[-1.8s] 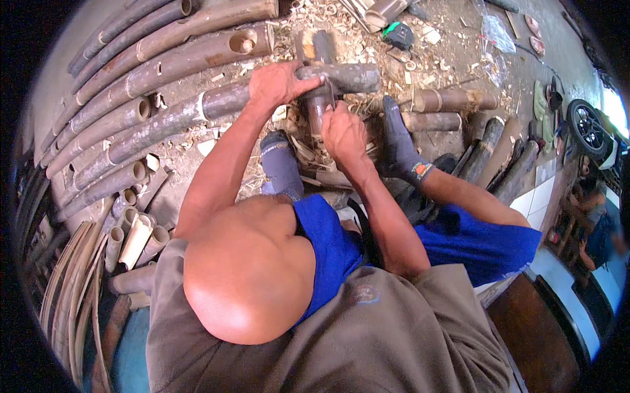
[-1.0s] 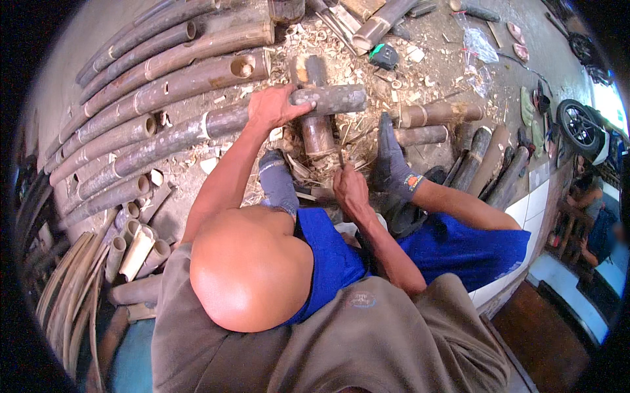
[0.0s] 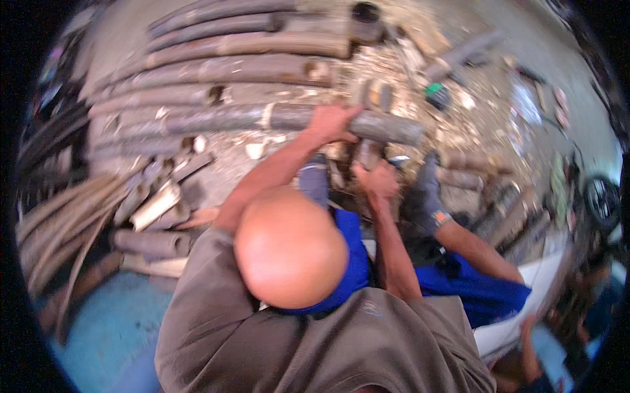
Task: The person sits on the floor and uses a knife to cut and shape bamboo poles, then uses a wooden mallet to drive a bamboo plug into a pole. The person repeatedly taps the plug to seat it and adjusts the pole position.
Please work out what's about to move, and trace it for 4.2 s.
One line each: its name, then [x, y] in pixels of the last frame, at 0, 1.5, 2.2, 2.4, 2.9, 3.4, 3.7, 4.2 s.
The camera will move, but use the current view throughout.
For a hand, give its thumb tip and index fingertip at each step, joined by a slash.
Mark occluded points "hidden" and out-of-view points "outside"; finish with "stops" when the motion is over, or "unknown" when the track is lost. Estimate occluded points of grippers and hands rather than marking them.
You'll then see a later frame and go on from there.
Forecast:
wooden-handled chisel: [379, 179] [385, 187] [385, 187] [385, 187] [385, 187] [379, 197] [379, 199] [386, 193]
smooth dark bamboo tube: [463, 53] [463, 53] [463, 53] [463, 53] [463, 53] [463, 53] [478, 60] [484, 49]
left hand: [352, 143]/[362, 108] [309, 150]/[319, 115] [207, 214]/[193, 199] [202, 205]/[191, 191] [303, 99]/[301, 76] [431, 83]/[417, 69] [441, 93]/[427, 79] [456, 113]/[437, 93]
right hand: [356, 164]/[381, 164] [546, 298]/[551, 287] [416, 211]/[420, 212] [446, 228]/[446, 227] [506, 205]/[509, 195] [373, 200]/[387, 191] [368, 203]/[386, 196] [383, 195]/[395, 194]

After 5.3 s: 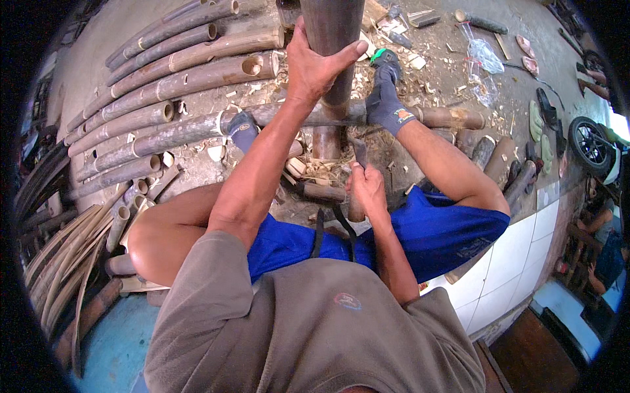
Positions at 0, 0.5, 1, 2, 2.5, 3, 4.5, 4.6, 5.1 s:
wooden-handled chisel: [358, 182] [357, 178] [352, 142] [339, 187] [341, 170] [370, 86] [393, 124] [391, 119] [387, 114]
smooth dark bamboo tube: [333, 44] [334, 45] [330, 42] [390, 23] [413, 28] [402, 33] stops
frayed brown bamboo mallet: [448, 118] [448, 118] [448, 118] [448, 118] [448, 118] [448, 118] [483, 164] [482, 166] [467, 156]
left hand: [366, 48]/[326, 21] [368, 45]/[326, 21] [369, 43]/[324, 22] [368, 83]/[345, 67] [390, 72]/[382, 52] [378, 96]/[368, 86] [404, 136]/[398, 114] [404, 132]/[396, 111] [401, 124]/[392, 106]
right hand: [355, 164]/[354, 175] [354, 160]/[356, 170] [347, 133]/[352, 139] [332, 181]/[340, 186] [341, 175]/[346, 161] [450, 101]/[452, 106] [430, 207]/[447, 186] [434, 212]/[452, 189] [433, 201]/[456, 181]

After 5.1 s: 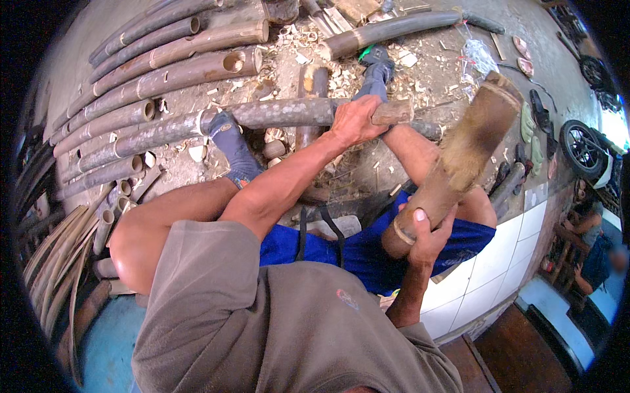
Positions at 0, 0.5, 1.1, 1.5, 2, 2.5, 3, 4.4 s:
wooden-handled chisel: [374, 114] [372, 112] [370, 114] [365, 116] [347, 59] [254, 98] [257, 97] [265, 103]
frayed brown bamboo mallet: [456, 162] [512, 170] [438, 180] [416, 172] [464, 153] [379, 136] [363, 140] [103, 81]
left hand: [388, 125]/[380, 107] [384, 123]/[373, 108] [378, 124]/[369, 109] [376, 125]/[366, 110] [369, 63]/[349, 56] [262, 85]/[264, 88] [266, 87]/[270, 91] [280, 95]/[278, 92]
right hand: [418, 210]/[444, 188] [474, 183]/[480, 177] [458, 190]/[475, 188] [449, 184]/[464, 178] [433, 185]/[455, 168] [358, 179]/[394, 148] [347, 188]/[385, 148] [188, 99]/[127, 58]

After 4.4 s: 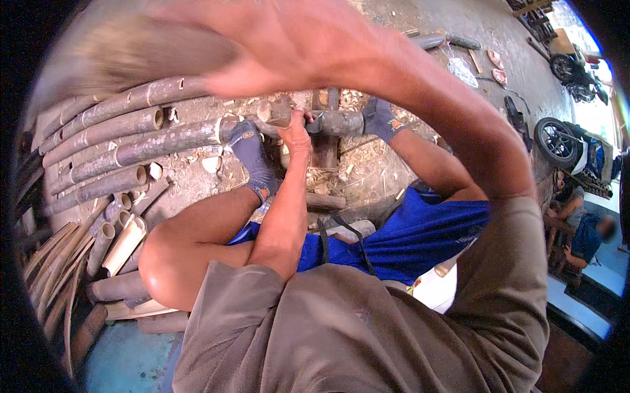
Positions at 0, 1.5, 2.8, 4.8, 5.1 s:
wooden-handled chisel: [287, 116] [395, 145] [380, 124] [287, 87] [279, 104]
frayed brown bamboo mallet: [157, 54] [479, 162] [470, 162] [426, 161] [396, 145]
left hand: [302, 108]/[299, 106] [405, 152]/[397, 137] [393, 133]/[385, 119] [306, 81]/[294, 80] [283, 90]/[283, 95]
right hand: [266, 90]/[211, 32] [451, 196]/[467, 179] [425, 190]/[448, 179] [420, 179]/[429, 166] [390, 175]/[402, 151]

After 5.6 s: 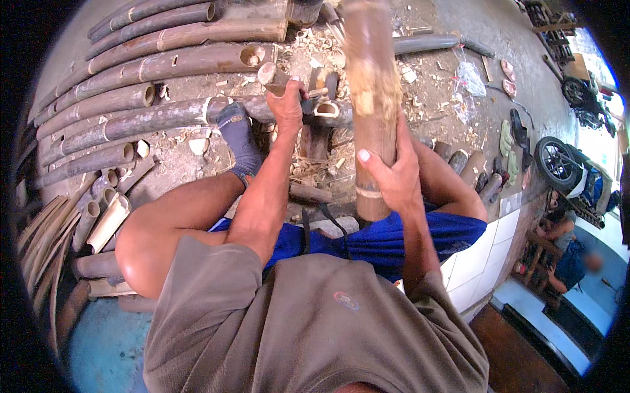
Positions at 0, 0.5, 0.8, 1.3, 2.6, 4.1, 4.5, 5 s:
wooden-handled chisel: [282, 85] [294, 101] [301, 102] hidden [288, 116] [367, 121] stops
frayed brown bamboo mallet: [374, 103] [262, 69] [278, 72] [278, 47] [193, 44] [410, 158] [443, 156] [415, 163]
left hand: [297, 78]/[294, 79] [295, 83]/[291, 77] [306, 88]/[298, 81] [319, 79]/[310, 70] [293, 98]/[297, 96] [381, 131]/[370, 116] stops
right hand: [361, 152]/[396, 105] [323, 99]/[285, 44] [324, 103]/[292, 53] [327, 96]/[305, 34] [273, 97]/[230, 37] [414, 174]/[432, 159] [437, 170]/[453, 162] [407, 182]/[430, 169]

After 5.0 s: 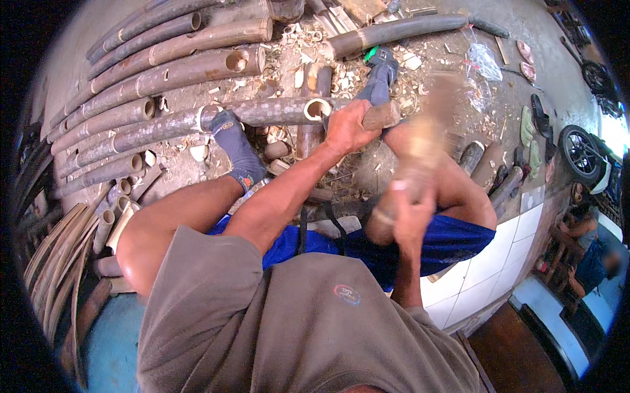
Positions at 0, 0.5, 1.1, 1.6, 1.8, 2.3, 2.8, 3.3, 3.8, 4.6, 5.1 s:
wooden-handled chisel: [363, 119] [351, 107] [272, 85] [389, 114] [400, 141] [394, 146] [372, 156] [343, 157] [312, 157] [347, 151] [317, 152]
frayed brown bamboo mallet: [418, 157] [422, 155] [426, 66] [433, 84] stops
left hand: [377, 127]/[367, 113] [366, 113]/[355, 97] [273, 69]/[272, 69] [406, 123]/[403, 91] [408, 166]/[424, 135] [349, 160]/[359, 107] [282, 123]/[280, 95] [294, 132]/[290, 95] [323, 129]/[305, 100] [315, 135]/[298, 101] [308, 124]/[304, 100]
right hand: [401, 182]/[431, 165] [412, 174]/[428, 159] [431, 87]/[455, 70] [410, 106]/[366, 89] [420, 127]/[407, 112] [399, 133]/[396, 131] [364, 149]/[369, 140] [334, 145]/[340, 141] [305, 142]/[311, 141] [336, 155]/[342, 145] [303, 142]/[301, 149]

